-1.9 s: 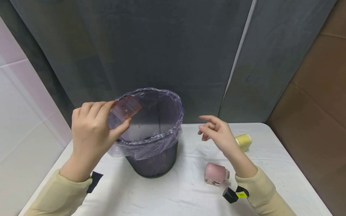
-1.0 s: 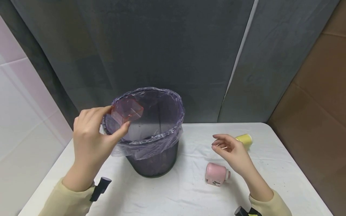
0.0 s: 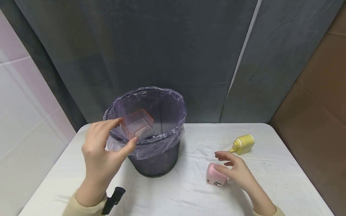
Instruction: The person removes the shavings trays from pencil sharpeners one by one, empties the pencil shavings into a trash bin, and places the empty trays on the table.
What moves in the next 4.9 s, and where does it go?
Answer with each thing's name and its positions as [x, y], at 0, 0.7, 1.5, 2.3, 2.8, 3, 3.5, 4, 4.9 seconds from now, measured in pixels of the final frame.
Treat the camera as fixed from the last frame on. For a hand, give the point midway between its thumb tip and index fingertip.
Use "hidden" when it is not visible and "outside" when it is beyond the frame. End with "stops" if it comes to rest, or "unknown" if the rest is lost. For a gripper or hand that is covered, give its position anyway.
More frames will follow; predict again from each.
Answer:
clear pink shavings tray: [137, 124] [142, 133] [152, 143] [161, 153] [165, 157] [168, 159] [173, 163] [179, 167] [185, 171]
left hand: [121, 127] [126, 136] [136, 146] [145, 155] [151, 159] [154, 160] [160, 164] [164, 168] [171, 172]
right hand: [207, 158] [206, 167] [208, 170] [208, 171] [208, 170] [208, 169] [208, 168] [210, 169] [211, 171]

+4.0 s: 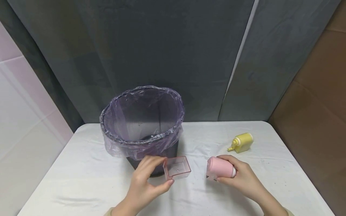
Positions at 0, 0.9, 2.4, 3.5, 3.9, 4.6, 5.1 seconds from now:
clear pink shavings tray: [177, 167] [183, 171] [188, 180] [187, 185] [186, 186] stops
pink pencil sharpener: [220, 169] [220, 172] [215, 179] [211, 184] stops
left hand: [162, 169] [169, 172] [175, 179] [175, 184] [173, 184] [173, 187] [172, 187]
right hand: [209, 168] [210, 171] [204, 178] [199, 183] stops

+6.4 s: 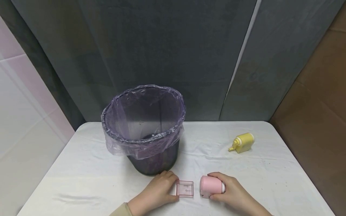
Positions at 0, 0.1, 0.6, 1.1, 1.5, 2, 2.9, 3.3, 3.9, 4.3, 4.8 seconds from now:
left hand: [171, 188] [171, 188] [172, 185] [174, 179] [177, 176] [182, 170] unknown
right hand: [201, 185] [202, 184] [208, 180] [225, 159] [232, 148] [237, 141] [238, 138] [239, 139] [242, 141] [241, 141] [238, 142]

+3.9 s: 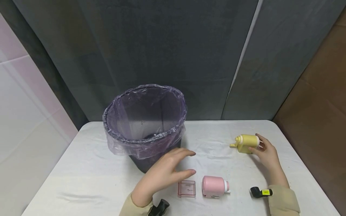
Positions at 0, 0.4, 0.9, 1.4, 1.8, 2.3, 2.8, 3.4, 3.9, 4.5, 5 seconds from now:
yellow pencil sharpener: [247, 143] [246, 143] [244, 143] [242, 140] [238, 141] [231, 150] [219, 163] [208, 171] [205, 175] [202, 177] [198, 176]
left hand: [187, 162] [186, 162] [185, 162] [185, 158] [183, 157] [184, 158] [186, 161] [190, 167] [194, 174] [191, 178] [188, 177]
right hand: [244, 140] [243, 141] [241, 141] [239, 139] [236, 140] [230, 150] [218, 162] [208, 170] [205, 174] [203, 176] [202, 176]

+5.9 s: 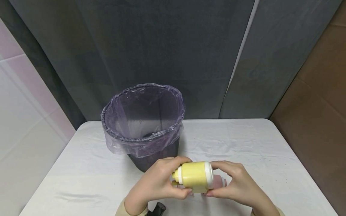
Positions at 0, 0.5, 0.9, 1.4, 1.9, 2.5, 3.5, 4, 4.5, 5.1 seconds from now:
yellow pencil sharpener: [194, 176] [193, 177] [193, 176] [192, 176] [192, 176] [192, 175] [191, 176] [189, 178] [179, 175] [166, 178]
left hand: [185, 177] [183, 178] [183, 178] [183, 177] [183, 177] [183, 177] [182, 178] [180, 179] [170, 176] [158, 179]
right hand: [198, 181] [198, 183] [198, 181] [198, 181] [198, 180] [198, 180] [201, 180] [202, 180] [205, 178] [205, 177]

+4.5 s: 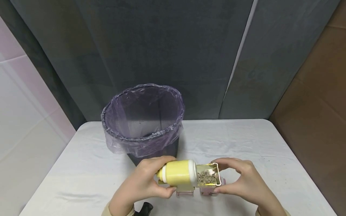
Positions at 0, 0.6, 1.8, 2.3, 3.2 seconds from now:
yellow pencil sharpener: [178, 174] [166, 178] [160, 188] [160, 189] [160, 191]
clear yellow shavings tray: [208, 175] [206, 174] [209, 169] [211, 166] [212, 157]
left hand: [170, 175] [157, 178] [151, 188] [151, 189] [150, 191]
right hand: [204, 177] [204, 176] [208, 171] [209, 168] [212, 159]

